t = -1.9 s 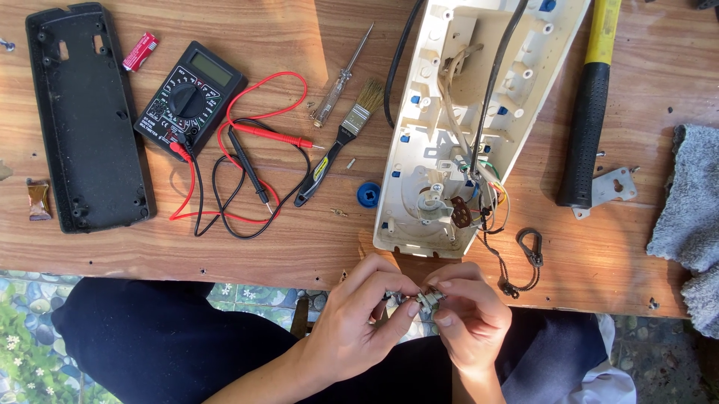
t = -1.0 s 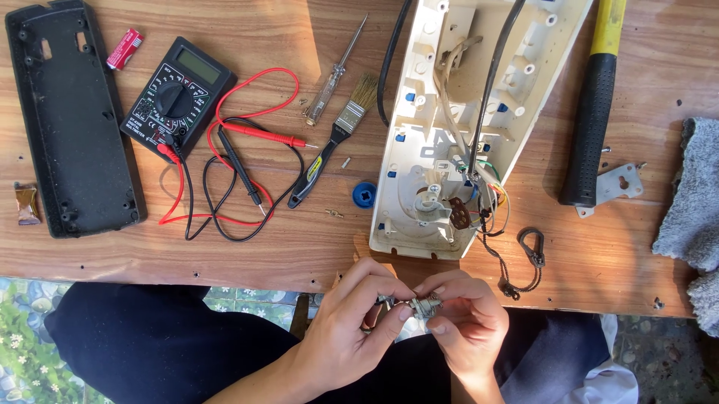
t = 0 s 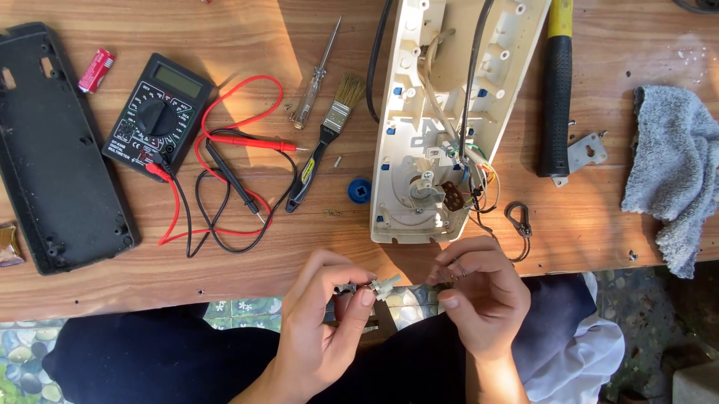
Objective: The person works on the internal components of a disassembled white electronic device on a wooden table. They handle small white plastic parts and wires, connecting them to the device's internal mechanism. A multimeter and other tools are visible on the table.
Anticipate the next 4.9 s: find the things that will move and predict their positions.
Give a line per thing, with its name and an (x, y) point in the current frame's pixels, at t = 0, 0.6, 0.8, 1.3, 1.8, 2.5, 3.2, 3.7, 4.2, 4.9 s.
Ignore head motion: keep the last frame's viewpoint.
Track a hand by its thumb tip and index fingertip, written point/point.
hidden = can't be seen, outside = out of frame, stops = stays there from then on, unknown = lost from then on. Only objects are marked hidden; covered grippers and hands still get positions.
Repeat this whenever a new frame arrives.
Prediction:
small white plastic switch rotor with black cord: (377, 288) (375, 286) (376, 287) (361, 276) (343, 270) (346, 265) (347, 261) (343, 264) stops
small metal coil spring: (456, 273) (478, 281) (474, 285) (493, 310) (454, 257) (456, 234) (432, 205) (425, 199) (430, 194) (425, 190)
left hand: (366, 290)/(368, 281) (363, 290)/(365, 283) (362, 292)/(367, 285) (349, 284)/(353, 277) (332, 276)/(333, 270) (333, 270)/(336, 266) (333, 268)/(337, 262) (326, 270)/(333, 265) stops
right hand: (445, 295)/(454, 273) (476, 270)/(479, 279) (473, 324)/(472, 287) (497, 321)/(518, 284) (451, 257)/(472, 231) (452, 239)/(466, 223) (429, 209)/(437, 207) (421, 211)/(436, 201) (441, 200)/(442, 206) (438, 200)/(444, 208)

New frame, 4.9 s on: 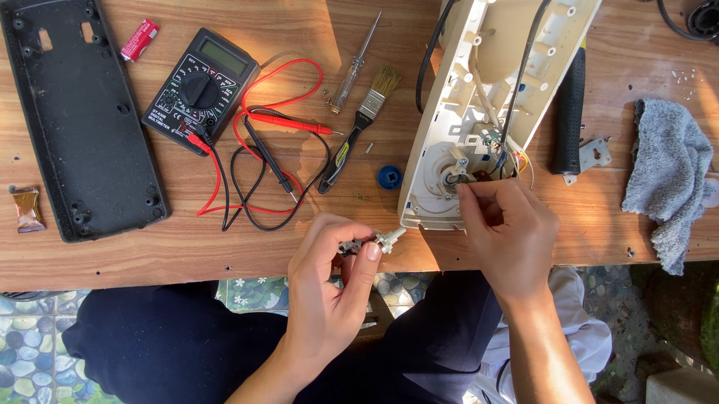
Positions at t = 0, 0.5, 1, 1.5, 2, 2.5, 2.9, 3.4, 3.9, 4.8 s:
small white plastic switch rotor with black cord: (388, 240) (387, 239) (430, 242) (438, 226) (433, 232) (444, 203) (450, 191) (457, 185) (456, 182) (462, 181)
left hand: (371, 245)/(377, 240) (373, 243)/(377, 241) (420, 245)/(421, 235) (429, 231)/(425, 233) (424, 236)/(422, 232) (439, 207)/(439, 198) (441, 197)/(436, 193) (447, 193)/(438, 194) (451, 186)/(439, 190) (453, 196)/(468, 194)
right hand: (466, 189)/(471, 197) (460, 190)/(469, 191) (447, 262)/(443, 259) (452, 258)/(443, 258) (453, 251)/(446, 248) (457, 253)/(446, 248) (457, 253)/(448, 249) (456, 249)/(449, 242) (469, 213)/(470, 192) (477, 214)/(459, 187)

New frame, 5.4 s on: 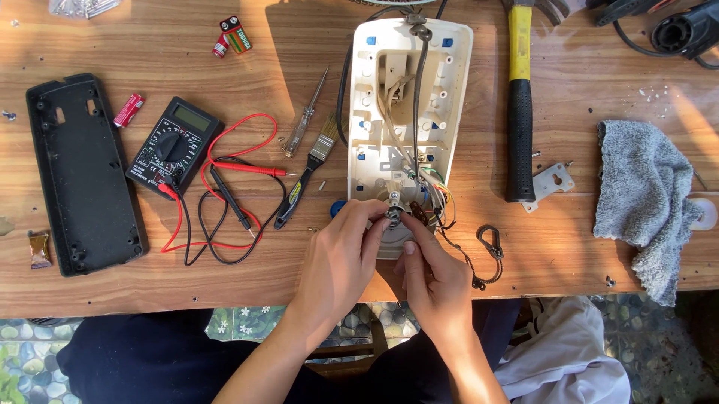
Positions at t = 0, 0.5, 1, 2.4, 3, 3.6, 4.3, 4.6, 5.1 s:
small white plastic switch rotor with black cord: (393, 217) (390, 222) (393, 221) (410, 233) (413, 243) (409, 235) (403, 246) (410, 249) (421, 254)
left hand: (383, 223)/(383, 212) (371, 231)/(385, 218) (356, 241)/(387, 219) (377, 224)/(378, 213) (382, 215)/(381, 207) (375, 231)/(375, 226) (374, 247)/(375, 245) (364, 254)/(381, 242) (361, 237)/(377, 246)
right hand: (411, 247)/(402, 219) (408, 234)/(396, 216) (396, 226)/(401, 215) (416, 239)/(429, 227) (415, 254)/(428, 242) (413, 245)/(421, 231) (408, 257)/(417, 241) (414, 260)/(423, 244) (427, 263)/(436, 248)

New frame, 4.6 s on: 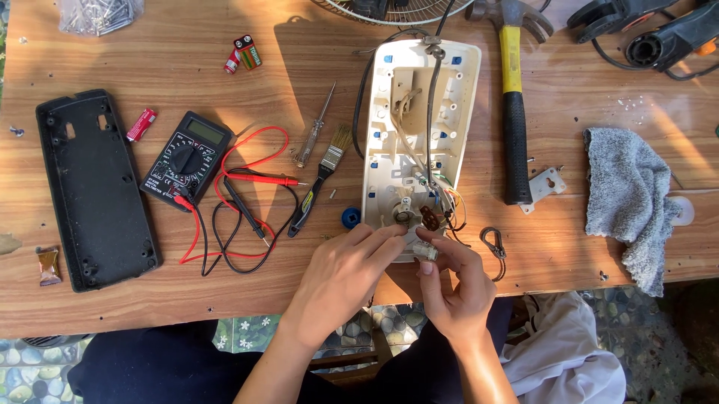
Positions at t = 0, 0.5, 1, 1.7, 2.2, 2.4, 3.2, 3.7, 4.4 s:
small white plastic switch rotor with black cord: (425, 251) (435, 255) (440, 259) (421, 253) (416, 254) (416, 253) (420, 252) (421, 246) (408, 233)
left hand: (382, 257)/(399, 245) (377, 242)/(393, 250) (390, 249)/(404, 244) (395, 259)/(412, 240) (398, 250)/(401, 244) (396, 251)/(398, 245) (392, 223)/(391, 215) stops
right hand: (429, 261)/(437, 246) (442, 264)/(449, 249) (446, 269)/(453, 254) (424, 268)/(428, 248) (424, 265)/(426, 249) (423, 266)/(426, 249) (427, 264)/(429, 253) (416, 252)/(424, 239) (405, 242)/(416, 233)

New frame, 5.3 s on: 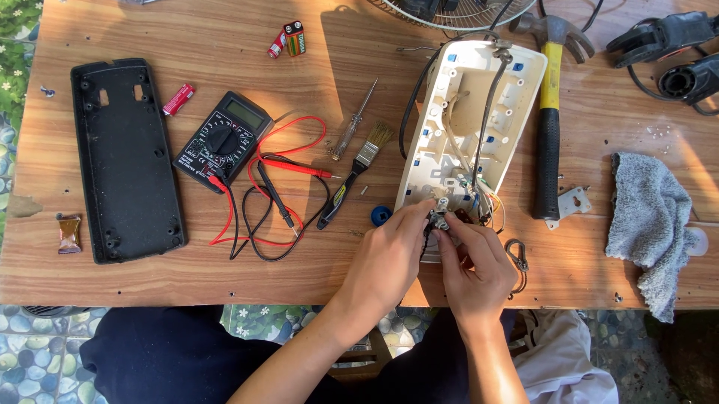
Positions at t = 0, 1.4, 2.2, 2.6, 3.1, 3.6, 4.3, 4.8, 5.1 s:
left hand: (420, 224)/(433, 203) (431, 224)/(432, 203) (399, 242)/(402, 246) (393, 238)/(394, 237) (413, 259)/(415, 264) (413, 246)/(411, 240) (407, 230)/(415, 226) (405, 236)/(417, 223) (401, 248)/(413, 240)

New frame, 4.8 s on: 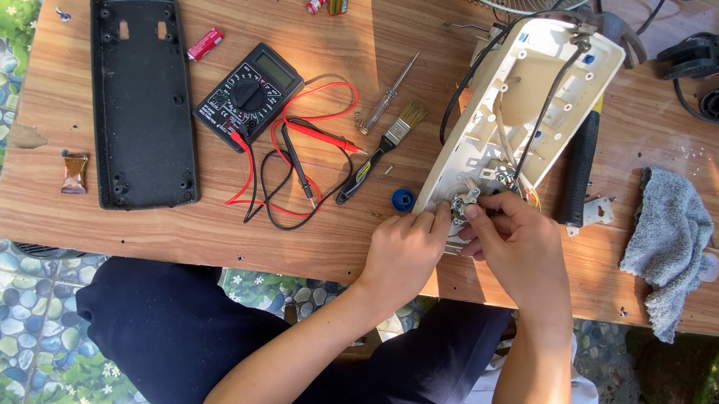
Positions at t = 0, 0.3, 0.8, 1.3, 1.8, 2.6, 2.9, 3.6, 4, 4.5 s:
left hand: (428, 221)/(444, 209) (423, 232)/(436, 226) (423, 235)/(433, 230) (421, 238)/(426, 241) (422, 221)/(433, 224) (429, 224)/(435, 220) (434, 219)/(442, 213) (420, 226)/(430, 223) (424, 236)/(437, 230) (424, 226)/(428, 234)

